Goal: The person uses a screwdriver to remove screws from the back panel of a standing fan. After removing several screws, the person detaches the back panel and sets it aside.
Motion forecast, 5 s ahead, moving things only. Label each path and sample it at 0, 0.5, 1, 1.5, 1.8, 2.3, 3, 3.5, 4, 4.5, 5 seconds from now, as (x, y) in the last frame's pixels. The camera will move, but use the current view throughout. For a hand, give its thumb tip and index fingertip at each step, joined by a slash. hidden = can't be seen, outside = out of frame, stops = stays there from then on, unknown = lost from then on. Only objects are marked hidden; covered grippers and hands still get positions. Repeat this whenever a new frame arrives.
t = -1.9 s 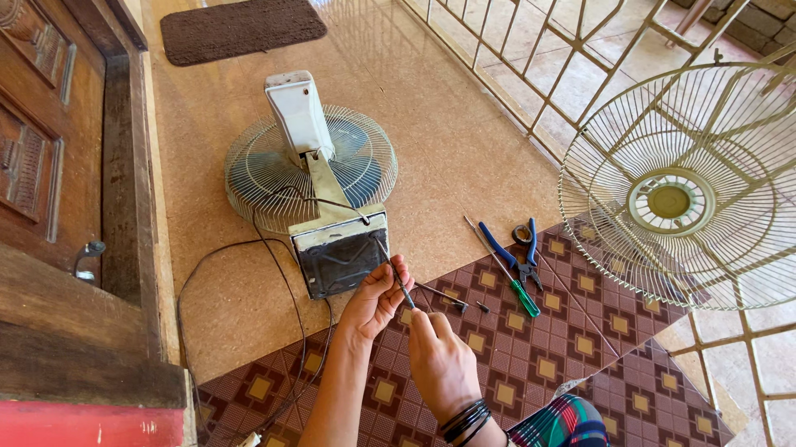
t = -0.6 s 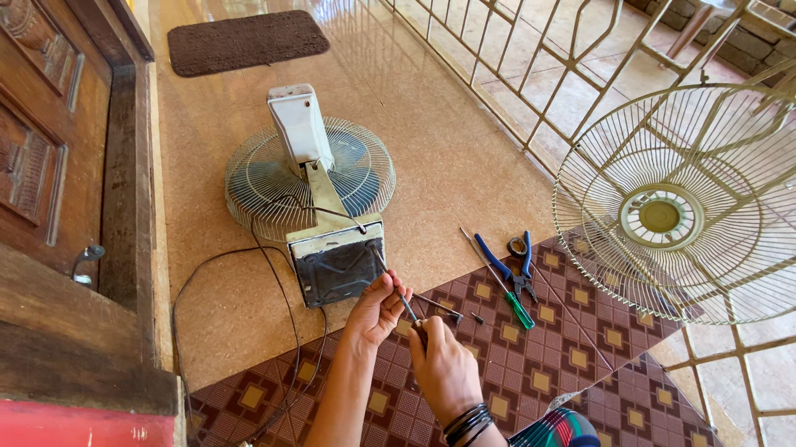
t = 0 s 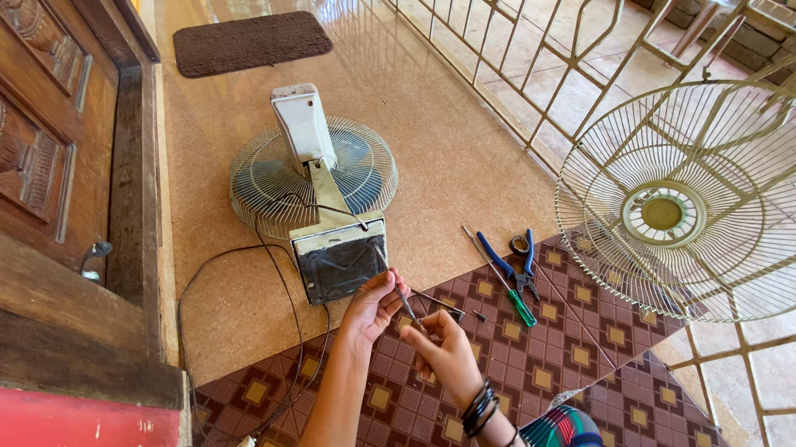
long screwdriver with brown handle: (407, 307) (406, 313) (404, 311) (409, 326) (412, 329) (417, 334) (426, 332) (427, 324) (426, 330) stops
small black rubber foot with screw: (458, 315) (458, 315) (458, 315) (458, 315) (458, 315) (458, 315) (458, 315) (458, 315) (458, 315) (450, 311) (373, 314)
left hand: (391, 274)/(396, 273) (388, 274)/(394, 272) (380, 266)/(391, 272) (388, 255)/(354, 228) (386, 247)/(357, 227) (377, 272)/(347, 250) (318, 299)/(304, 281) (315, 294)/(306, 279) (320, 291)/(309, 275) stops
right hand: (412, 325)/(419, 331) (417, 323)/(404, 335) (407, 321)/(398, 327) (412, 343)/(419, 337) (417, 350)/(423, 344) (420, 353)/(426, 346) (432, 353)/(438, 343) (429, 342)/(435, 334) (435, 335)/(442, 328) (446, 317)/(453, 314) (373, 320)/(373, 309)

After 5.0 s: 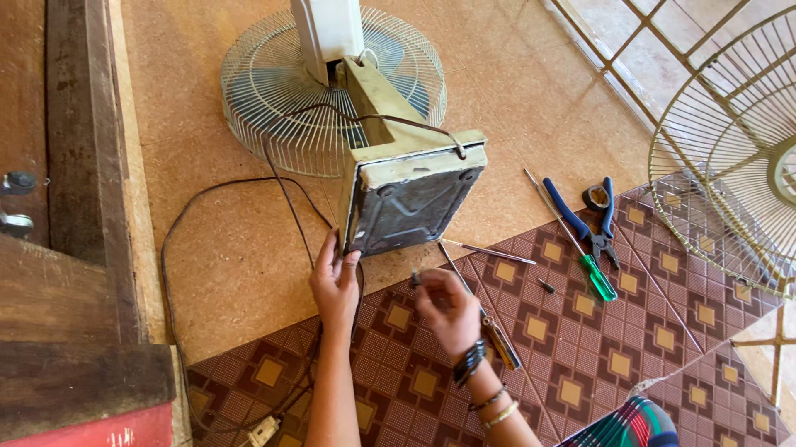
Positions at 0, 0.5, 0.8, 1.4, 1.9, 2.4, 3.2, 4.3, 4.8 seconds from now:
small black rubber foot with screw: (415, 281) (366, 258) (365, 258) (367, 255) (365, 254) (366, 251) hidden hidden hidden
left hand: (356, 251)/(337, 230) (354, 250)/(339, 228) (355, 252)/(344, 241) (355, 254)/(346, 247) (351, 251)/(346, 249) stops
right hand: (422, 289)/(422, 275) (374, 267)/(372, 256) (373, 264)/(373, 254) (370, 265)/(377, 251) (362, 260)/(376, 251) (363, 257)/(377, 255) stops

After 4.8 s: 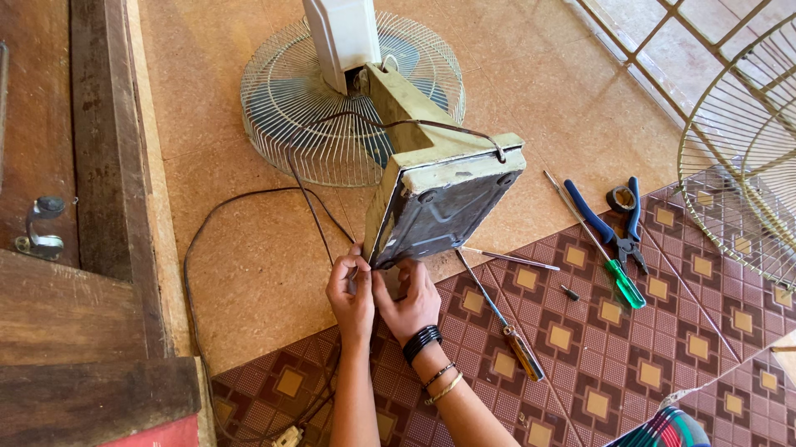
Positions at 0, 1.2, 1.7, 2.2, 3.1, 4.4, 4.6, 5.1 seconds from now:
table fan with cream base and blue blades: (391, 113) (390, 114) (389, 115) (390, 113) (401, 117) (420, 137) (418, 139) (404, 142)
long screwdriver with brown handle: (499, 317) (499, 317) (499, 317) (499, 317) (532, 328) (454, 352) (435, 351) (424, 342)
left hand: (368, 265)/(366, 269) (369, 267)/(365, 272) (369, 268)/(366, 273) (379, 274)/(384, 274) (371, 278)/(373, 283) (388, 273)/(394, 268) (382, 275)/(402, 271) (385, 274)/(403, 271)
right hand: (383, 274)/(399, 271) (387, 276)/(396, 269) (389, 275)/(398, 270) (464, 310)/(479, 293) (520, 341)/(533, 336) (461, 378)/(471, 356) (439, 376)/(446, 351) (424, 370)/(429, 339)

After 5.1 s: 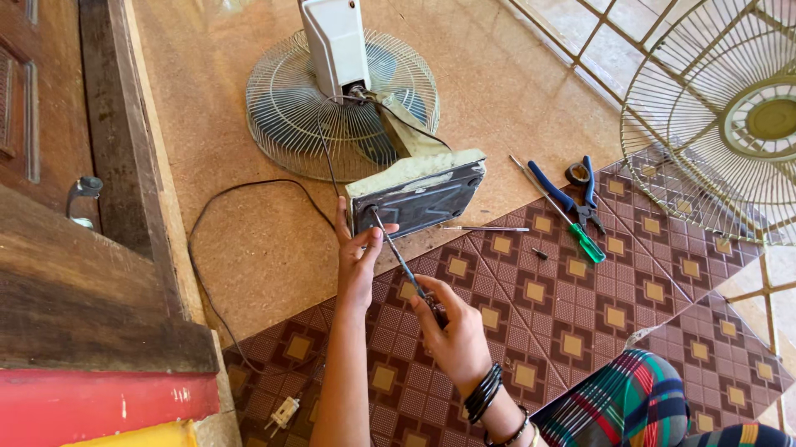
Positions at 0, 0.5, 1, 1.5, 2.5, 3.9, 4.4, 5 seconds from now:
left hand: (377, 229)/(392, 228) (381, 231)/(395, 234) (381, 228)/(396, 232) (379, 230)/(395, 225) (376, 225)/(361, 234) (389, 242)/(396, 233) (392, 246)/(395, 237) (392, 244)/(404, 237)
right hand: (414, 299)/(417, 277) (414, 305)/(419, 280) (419, 302)/(423, 278) (415, 301)/(418, 282) (422, 303)/(442, 294) (412, 311)/(437, 277) (415, 309)/(440, 290) (422, 314)/(436, 309)

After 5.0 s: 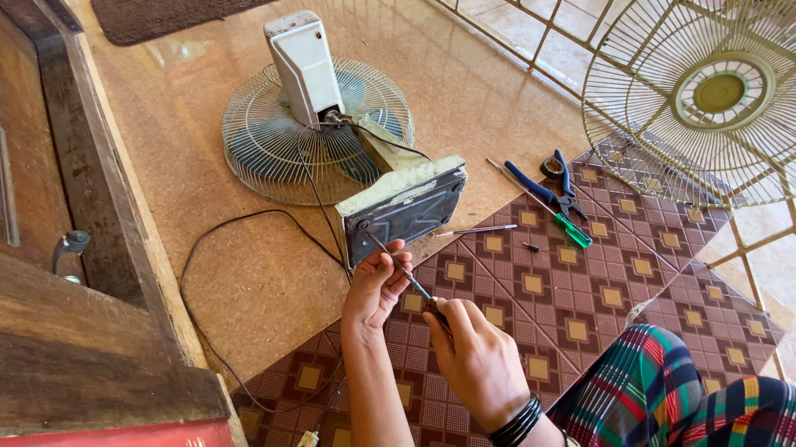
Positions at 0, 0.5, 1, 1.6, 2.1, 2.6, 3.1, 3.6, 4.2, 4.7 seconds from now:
left hand: (388, 257)/(398, 249) (383, 254)/(392, 246) (379, 254)/(385, 253) (380, 252)/(389, 250) (381, 258)/(392, 252) (382, 261)/(389, 258) (388, 261)/(391, 256) (391, 261)/(392, 258) (405, 260)/(399, 274) (428, 250)/(422, 251)
right hand: (428, 319)/(441, 312) (421, 317)/(434, 312) (412, 317)/(432, 319) (420, 313)/(438, 311) (413, 314)/(435, 311) (412, 315)/(434, 309) (407, 319)/(433, 299) (417, 315)/(433, 308) (431, 312)/(443, 303) (440, 301)/(447, 297)

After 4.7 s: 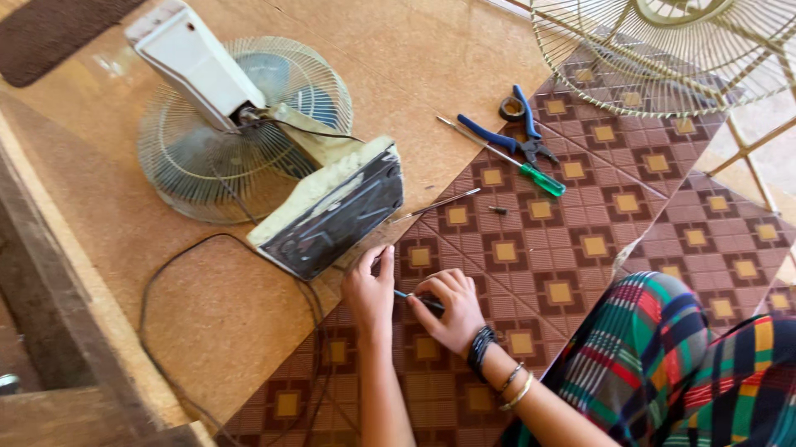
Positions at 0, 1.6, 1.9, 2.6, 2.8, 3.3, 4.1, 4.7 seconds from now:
table fan with cream base and blue blades: (280, 134) (284, 142) (291, 148) (287, 142) (280, 143) stops
left hand: (388, 246)/(385, 247) (313, 274)/(287, 268) (348, 281)/(340, 275) (326, 284)/(323, 273) (325, 283)/(322, 273) (323, 284)/(322, 285) (326, 287)/(323, 281) (320, 283)/(322, 280)
right hand: (412, 300)/(420, 294) (495, 199)/(498, 194) unknown

